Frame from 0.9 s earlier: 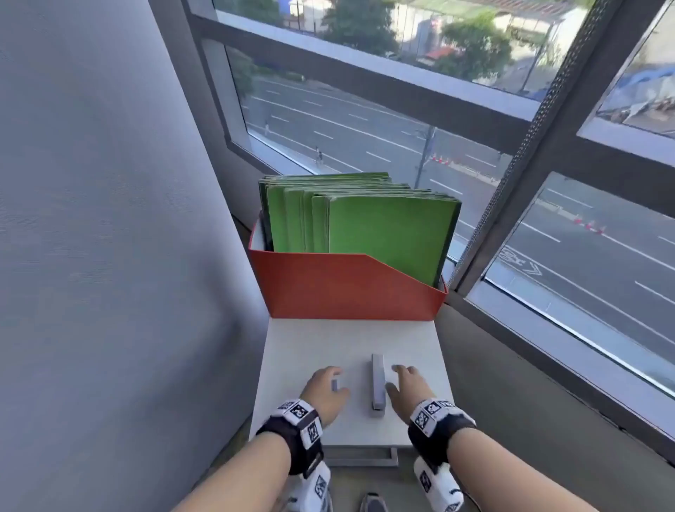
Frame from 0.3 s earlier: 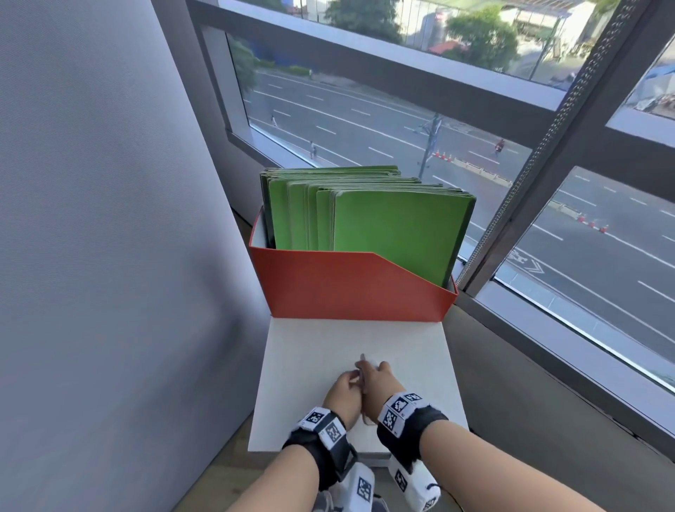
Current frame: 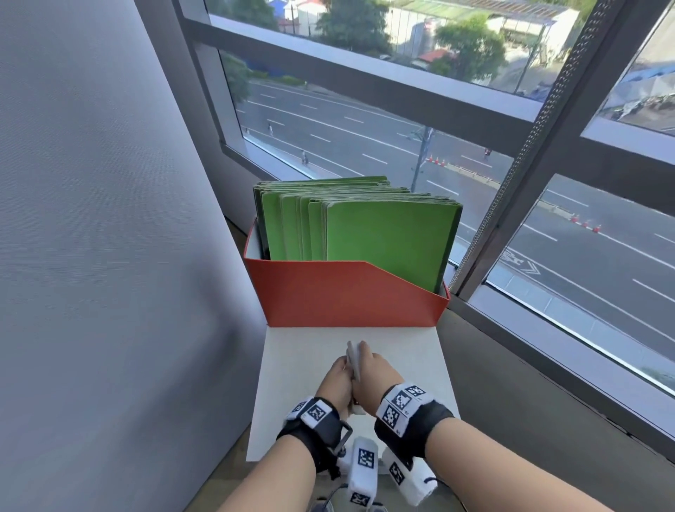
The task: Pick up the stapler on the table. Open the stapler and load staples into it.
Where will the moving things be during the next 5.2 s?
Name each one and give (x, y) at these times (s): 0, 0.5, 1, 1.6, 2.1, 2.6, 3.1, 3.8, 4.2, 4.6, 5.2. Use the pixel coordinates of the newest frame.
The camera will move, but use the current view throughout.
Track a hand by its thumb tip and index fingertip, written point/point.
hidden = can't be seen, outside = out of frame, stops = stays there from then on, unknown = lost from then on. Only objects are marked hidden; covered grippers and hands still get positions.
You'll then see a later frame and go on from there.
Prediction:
grey stapler: (353, 369) (361, 356) (359, 354) (355, 355) (309, 371) (291, 370) (323, 370) (348, 367) stops
strip of staples: (335, 401) (335, 401) (335, 401) (335, 401) (335, 401) (338, 387) (341, 371) (354, 366) (353, 367) stops
left hand: (357, 362)/(367, 363) (357, 349)/(370, 346) (350, 358)/(363, 352) (339, 358)/(353, 365) (304, 364)/(313, 377) (294, 372)/(301, 375) (324, 371)/(329, 377) (343, 365)/(353, 371) (342, 364)/(353, 373) stops
right hand: (357, 379)/(359, 352) (367, 360)/(374, 331) (371, 312)/(377, 312) (368, 315)/(390, 326) (341, 380)/(337, 372) (336, 397)/(336, 387) (348, 363)/(344, 358) (359, 355)/(352, 355) (362, 355)/(351, 357) (361, 354)/(350, 358) (355, 356)/(341, 359)

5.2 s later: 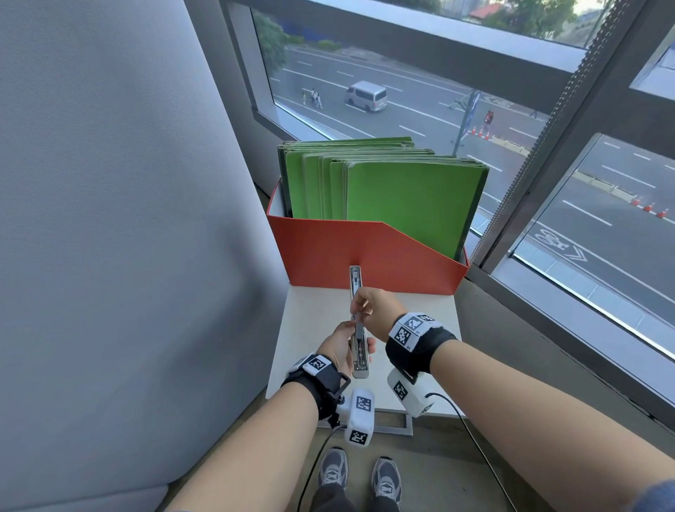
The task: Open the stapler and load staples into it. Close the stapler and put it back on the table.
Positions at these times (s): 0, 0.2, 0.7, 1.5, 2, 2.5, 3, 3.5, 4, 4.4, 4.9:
grey stapler: (359, 325) (357, 325) (358, 325) (354, 321) (365, 328) (360, 327) (362, 335) (360, 327) (370, 328) (424, 313) (433, 316)
left hand: (353, 322)/(363, 333) (352, 322)/(363, 334) (352, 324)/(360, 330) (352, 323)/(361, 331) (359, 327)/(366, 338) (356, 326)/(363, 340) (359, 294)/(373, 307) (372, 313)/(368, 314) (381, 310)/(379, 317) (424, 314)/(428, 316) (436, 321)/(442, 319)
right hand: (368, 313)/(353, 313) (371, 312)/(355, 312) (374, 311)/(356, 312) (368, 343)/(354, 344) (382, 277)/(384, 290) (374, 273)/(372, 274) (365, 328)/(360, 320) (360, 334)/(370, 322) (369, 336)/(375, 324) (419, 320)/(421, 313) (438, 326)/(435, 318)

